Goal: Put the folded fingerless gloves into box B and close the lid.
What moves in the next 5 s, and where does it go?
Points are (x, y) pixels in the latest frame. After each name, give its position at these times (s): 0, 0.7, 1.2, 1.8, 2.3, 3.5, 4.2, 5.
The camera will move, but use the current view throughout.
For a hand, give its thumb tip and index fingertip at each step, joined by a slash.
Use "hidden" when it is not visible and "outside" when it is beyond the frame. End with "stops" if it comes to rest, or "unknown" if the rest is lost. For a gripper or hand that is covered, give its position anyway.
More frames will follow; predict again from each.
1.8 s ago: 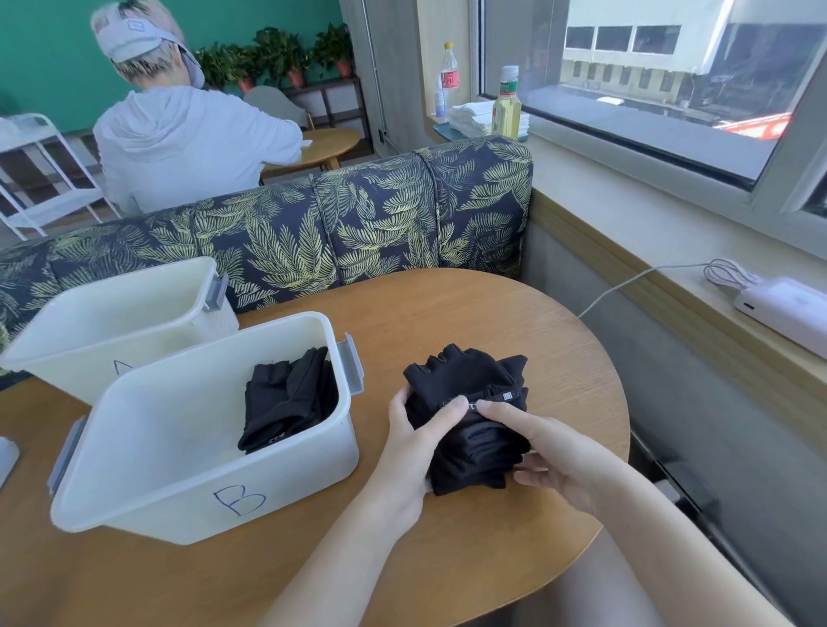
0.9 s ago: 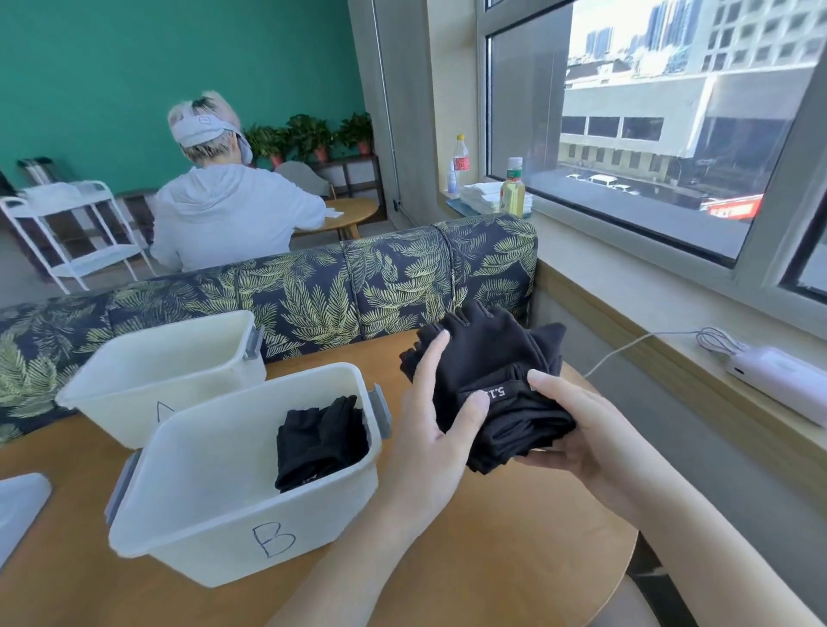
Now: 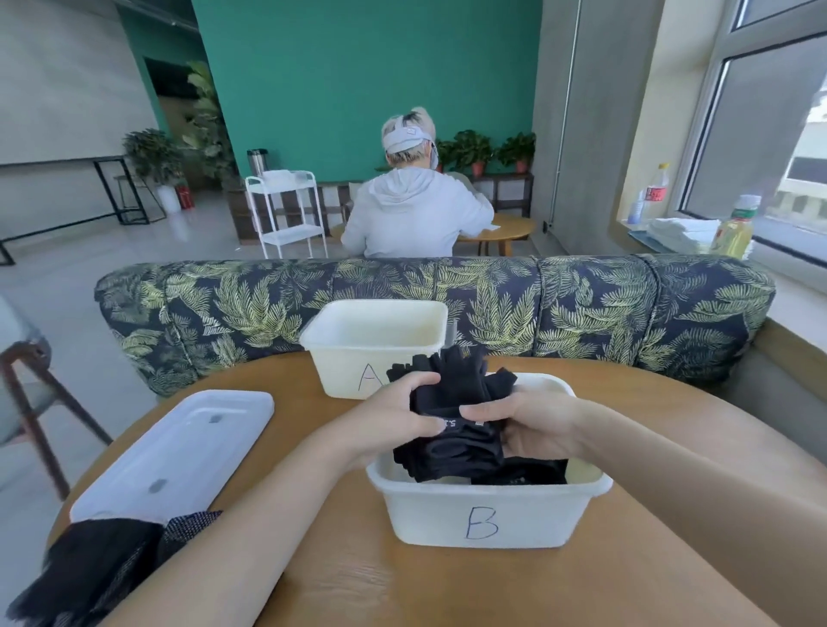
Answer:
stack of black fingerless gloves: (452, 414) (454, 445) (463, 440) (462, 445) (443, 439) stops
white box lid with gray handle: (184, 452) (184, 452) (184, 452) (184, 452) (184, 452) (189, 456) (183, 395) (327, 275)
left hand: (443, 430)/(442, 381) (437, 470)/(435, 424) (475, 475)/(466, 422) (462, 471)/(451, 425) (369, 383)/(358, 357) (148, 449)/(151, 436) (105, 397)/(103, 378) (252, 294)/(272, 281)
right hand: (466, 419)/(451, 406) (467, 456)/(467, 444) (467, 456)/(479, 448) (488, 447)/(503, 452) (396, 390)/(407, 376) (237, 455)/(236, 464) (238, 403)/(239, 409) (409, 272)/(409, 280)

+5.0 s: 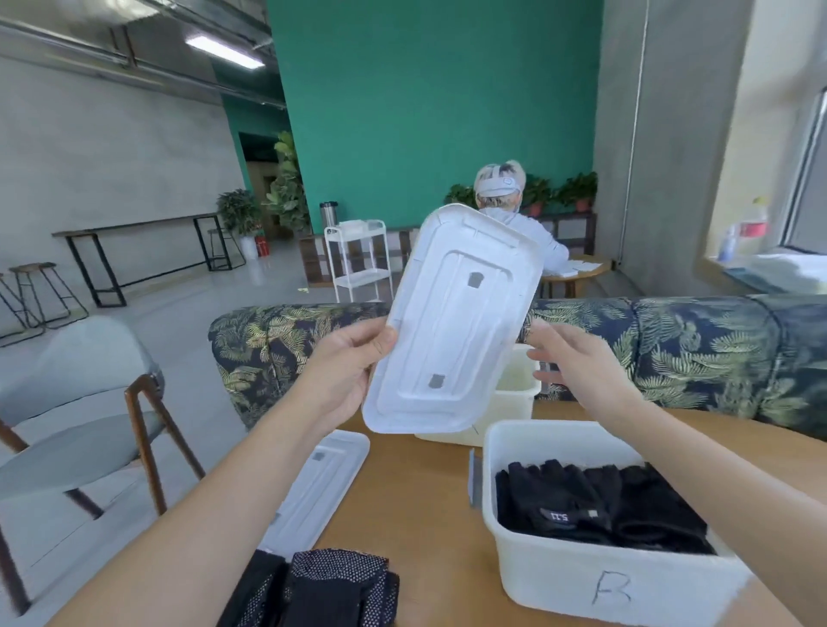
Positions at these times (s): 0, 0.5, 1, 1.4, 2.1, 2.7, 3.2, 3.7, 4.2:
white plastic box labeled B: (607, 527) (607, 527) (607, 527) (607, 527) (607, 527) (589, 557) (595, 560) (667, 534) (718, 490)
white box lid with gray handle: (452, 321) (638, 419) (621, 470) (613, 475) (609, 483) (606, 483) (605, 484) (673, 460) (718, 421)
left hand: (394, 339)/(404, 326) (597, 470)/(600, 437) (622, 531)/(629, 502) (624, 538)/(631, 506) (569, 475)/(553, 454) (541, 477)/(500, 438) (539, 475)/(502, 440) (646, 469)/(589, 437) (688, 423)/(635, 406)
right hand: (537, 318)/(530, 325) (795, 378)/(741, 374) (753, 469)/(733, 479) (740, 476)/(730, 483) (711, 482)/(718, 480) (710, 492)/(745, 524) (729, 488)/(756, 522) (799, 469)/outside outside

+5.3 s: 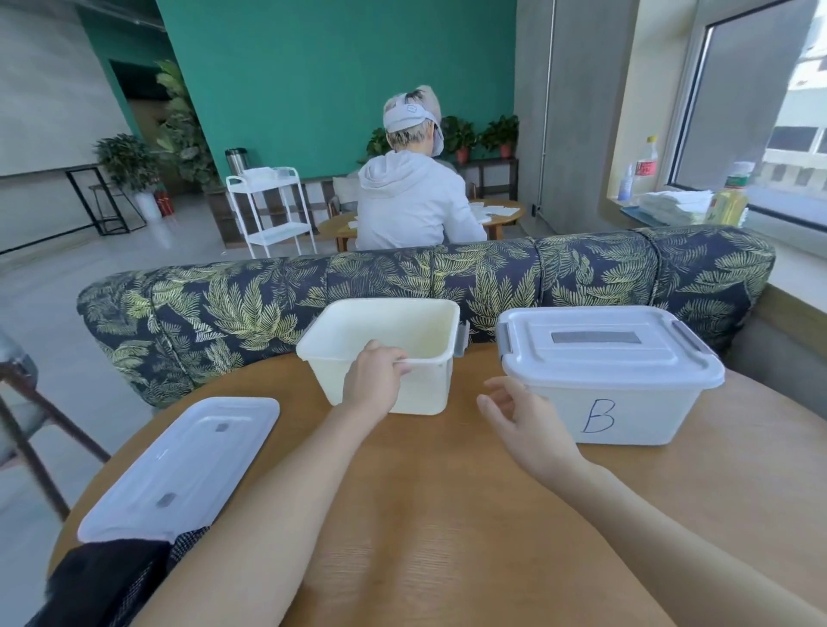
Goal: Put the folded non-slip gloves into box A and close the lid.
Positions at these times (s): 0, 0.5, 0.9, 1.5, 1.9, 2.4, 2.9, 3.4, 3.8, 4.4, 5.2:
white plastic box labeled A: (384, 354) (395, 412) (419, 464) (457, 470) (469, 470) stops
stack of black dotted non-slip gloves: (185, 549) (185, 549) (185, 549) (185, 549) (185, 549) (185, 549) (230, 593) (235, 593) (233, 604) (227, 620) (382, 368)
left hand: (405, 364)/(408, 364) (432, 423)/(438, 425) (481, 491)/(473, 504) (534, 507)/(527, 515) (378, 503)/(370, 468) (140, 610)/(146, 586) (161, 602)/(188, 620) (187, 597)/(203, 597) (194, 619)/(195, 602) outside/(189, 607) (353, 369)/(353, 346)
right hand: (482, 397)/(485, 386) (542, 398)/(541, 393) (578, 424)/(572, 423) (603, 431)/(587, 440) (471, 455)/(459, 452) (234, 588)/(288, 595) (203, 591)/(258, 585) (222, 601)/(257, 583) (200, 619)/(245, 578) (227, 621)/(236, 566) (391, 357)/(383, 364)

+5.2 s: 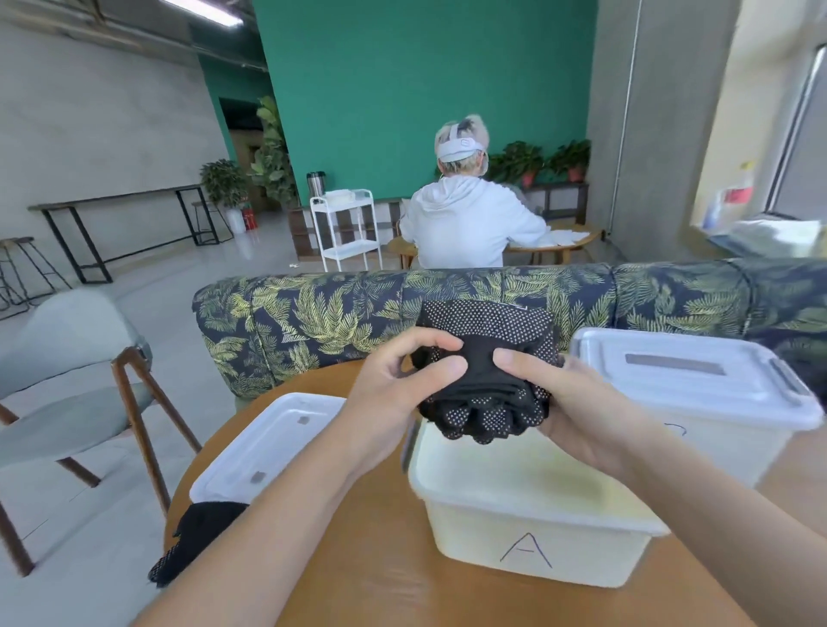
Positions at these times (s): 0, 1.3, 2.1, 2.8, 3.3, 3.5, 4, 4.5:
stack of black dotted non-slip gloves: (486, 368) (548, 478) (551, 498) (568, 499) (574, 495) (568, 488) (573, 477) (573, 477)
stack of black dotted non-slip gloves: (194, 540) (194, 540) (194, 540) (194, 540) (194, 540) (194, 540) (194, 540) (219, 547)
left hand: (464, 366)/(461, 347) (545, 451)/(529, 441) (542, 469)/(525, 458) (567, 479)/(550, 460) (586, 493)/(566, 472) (567, 474)/(557, 452) (335, 423)/(333, 400) (200, 533)/(210, 514)
right hand: (491, 361)/(480, 368) (569, 447)/(569, 453) (553, 482)/(561, 459) (634, 433)/(625, 411) (635, 436)/(625, 411) (635, 433)/(635, 407) (378, 457)/(376, 441) (243, 516)/(288, 532)

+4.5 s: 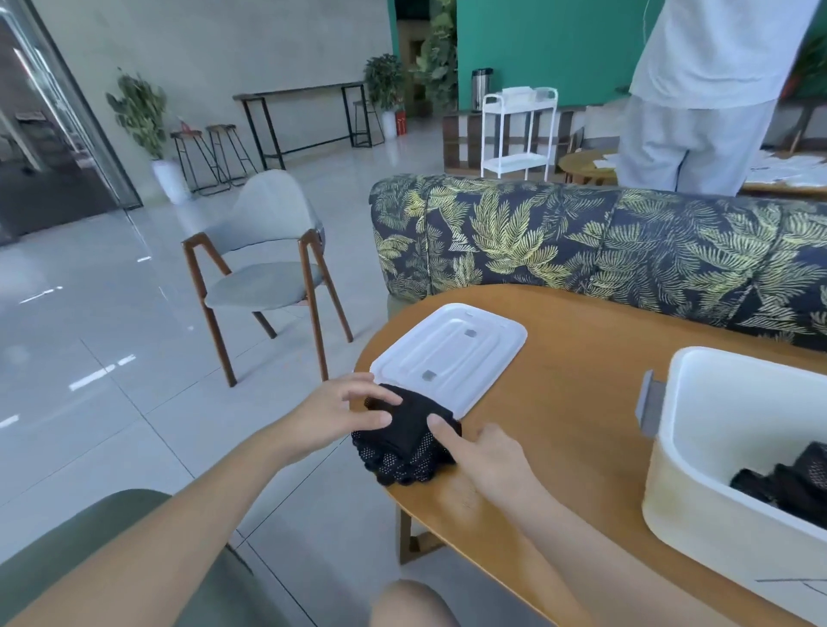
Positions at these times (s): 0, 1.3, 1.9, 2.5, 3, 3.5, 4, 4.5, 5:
stack of black dotted non-slip gloves: (404, 433) (411, 440) (608, 310) outside outside outside (784, 461) (755, 471) (765, 471)
left hand: (393, 416)/(402, 401) (394, 452)/(398, 424) (604, 314)/(588, 269) outside outside outside (780, 448)/(780, 418) (735, 464)/(748, 437) (748, 437)/(727, 415)
right hand: (433, 414)/(464, 441) (407, 446)/(439, 420) (614, 316)/(628, 271) outside outside outside (810, 452)/(778, 437) (770, 480)/(810, 465) outside

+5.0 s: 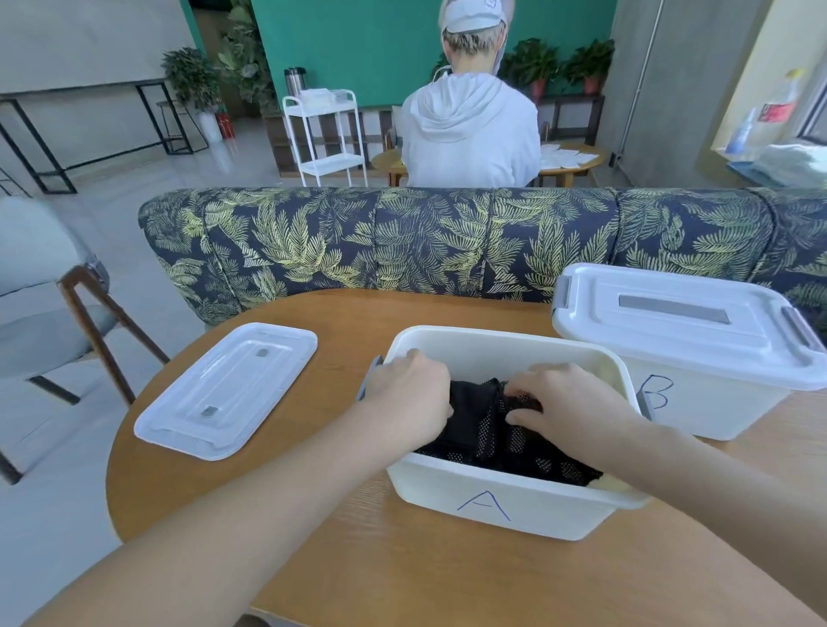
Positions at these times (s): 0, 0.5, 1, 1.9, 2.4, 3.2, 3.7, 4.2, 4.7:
white box lid with gray handle: (233, 385) (233, 385) (233, 385) (222, 389) (230, 327) (501, 247) (511, 315) (506, 377) (496, 392)
left hand: (448, 397)/(441, 381) (477, 427)/(486, 392) (407, 339)/(409, 310) (210, 456)/(217, 454) (152, 359)/(157, 360) (317, 154)/(346, 159) (397, 270)/(358, 220) (427, 337)/(389, 298) (431, 360)/(400, 319)
right hand: (505, 411)/(512, 397) (513, 439)/(523, 422) (454, 372)/(458, 367) (229, 467)/(231, 462) (209, 405)/(211, 378) (619, 237)/(711, 177) (622, 306)/(672, 293) (596, 400)/(641, 389) (586, 416)/(625, 390)

